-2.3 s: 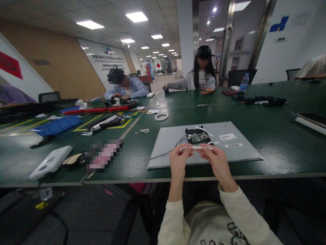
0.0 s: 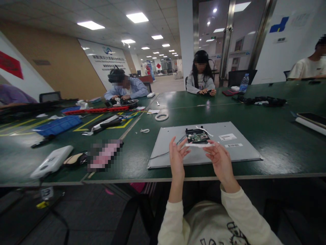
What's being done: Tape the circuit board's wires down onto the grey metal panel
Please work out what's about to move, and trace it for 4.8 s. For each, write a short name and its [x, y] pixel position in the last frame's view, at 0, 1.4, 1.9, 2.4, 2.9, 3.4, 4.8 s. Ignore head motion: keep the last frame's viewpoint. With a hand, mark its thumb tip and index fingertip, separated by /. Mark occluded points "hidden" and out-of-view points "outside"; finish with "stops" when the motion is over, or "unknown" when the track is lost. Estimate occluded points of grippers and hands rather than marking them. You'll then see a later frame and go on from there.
white tape strip: [198, 145] [196, 148] [196, 148] [197, 146] [197, 145] [175, 139] [179, 142]
left hand: [174, 142]/[176, 137] [191, 146]/[188, 140] [185, 144]/[186, 142] [180, 144]/[178, 140] [184, 144]/[184, 144] [163, 136]/[165, 136] [180, 143]/[176, 135]
right hand: [215, 143]/[208, 142] [204, 148]/[203, 140] [207, 147]/[206, 138] [212, 145]/[209, 138] [212, 146]/[208, 138] [202, 150]/[200, 140] [197, 155]/[191, 150]

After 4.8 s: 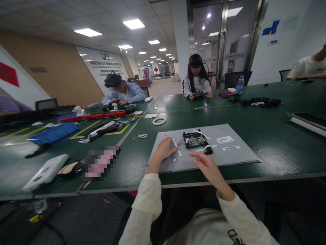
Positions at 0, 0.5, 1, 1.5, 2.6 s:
grey metal panel: [202, 148] [202, 148] [202, 148] [200, 149] [229, 128]
circuit board in black bracket with wires: [195, 140] [195, 140] [195, 140] [195, 140] [222, 120]
left hand: [178, 148]/[174, 140] [179, 148]/[181, 138] [183, 152]/[181, 141] [176, 143]/[173, 132] [167, 137]/[167, 133]
right hand: [194, 160]/[189, 154] [194, 162]/[188, 158] [190, 172]/[181, 161] [207, 169]/[196, 152] [213, 132]/[218, 126]

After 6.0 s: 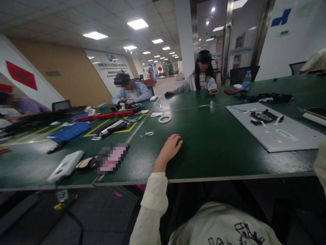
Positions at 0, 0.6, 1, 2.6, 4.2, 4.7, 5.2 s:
circuit board in black bracket with wires: [264, 117] [264, 117] [264, 117] hidden [267, 107] [232, 107] [192, 135]

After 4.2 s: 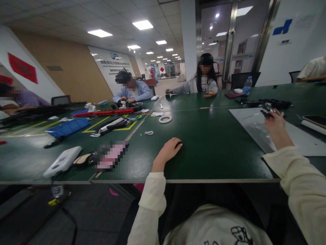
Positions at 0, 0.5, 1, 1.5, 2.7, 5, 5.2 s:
circuit board in black bracket with wires: [268, 112] [233, 110] [193, 135] [197, 134] stops
white tape strip: hidden hidden [260, 126] [260, 126] [253, 114] [187, 143] [187, 142]
white tape strip: [279, 125] [279, 125] [279, 125] [279, 125] [279, 125] [280, 117] [272, 118]
left hand: [181, 145]/[183, 143] [181, 144]/[183, 143] [178, 140]/[180, 137] [179, 145]/[181, 141] [180, 147]/[182, 142] [197, 131]/[196, 131] [197, 131]/[196, 131]
right hand: [269, 115]/[274, 111] [238, 117]/[239, 110] [200, 139]/[194, 132] [219, 130]/[216, 128] [257, 116]/[259, 117] [278, 123]/[281, 128] unknown

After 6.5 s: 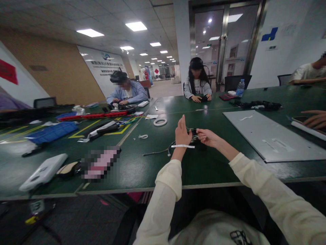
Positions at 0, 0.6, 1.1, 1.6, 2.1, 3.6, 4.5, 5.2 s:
white tape strip: [246, 118] [246, 118] [246, 118] [246, 118] [246, 118] [247, 115] [182, 143] [186, 143]
white tape strip: [193, 133] [196, 132] [188, 123] [184, 136] [189, 136] [192, 141] hidden [191, 140]
left hand: [189, 130]/[184, 116] [193, 131]/[191, 133] [191, 131]/[190, 134] [192, 133]/[192, 135] [197, 139]/[197, 133] [197, 137]/[199, 137] unknown
right hand: [197, 129]/[198, 132] [197, 129]/[199, 134] [195, 126]/[193, 131] [187, 137]/[192, 143] [187, 137]/[194, 145] [253, 110]/[246, 109] [187, 142]/[186, 136] [232, 124]/[236, 122]

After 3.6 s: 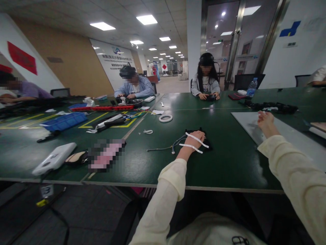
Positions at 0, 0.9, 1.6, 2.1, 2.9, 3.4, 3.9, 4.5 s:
grey metal panel: [280, 136] [280, 136] [283, 138] [282, 138] [269, 137] [258, 139] [257, 138] [247, 141]
circuit board in black bracket with wires: [202, 140] [202, 140] [202, 140] [202, 140] [202, 140] [202, 140] [207, 136] [212, 123]
white tape strip: [260, 116] [189, 141] [192, 142] [192, 141] [190, 139] [187, 139] [189, 139] [188, 136]
white tape strip: [191, 147] hidden [189, 145] [187, 144] [184, 142] [182, 142] [183, 143] [179, 142]
white tape strip: [197, 140] hidden [196, 138] [194, 137] [192, 137] [189, 136] [191, 136] [186, 133]
right hand: [266, 112]/[258, 110] [192, 140]/[191, 134] [241, 125]/[245, 123] [241, 127]/[240, 127] [226, 131]/[227, 129] [220, 137]/[220, 131] [226, 133]/[228, 128] [216, 143]/[217, 134]

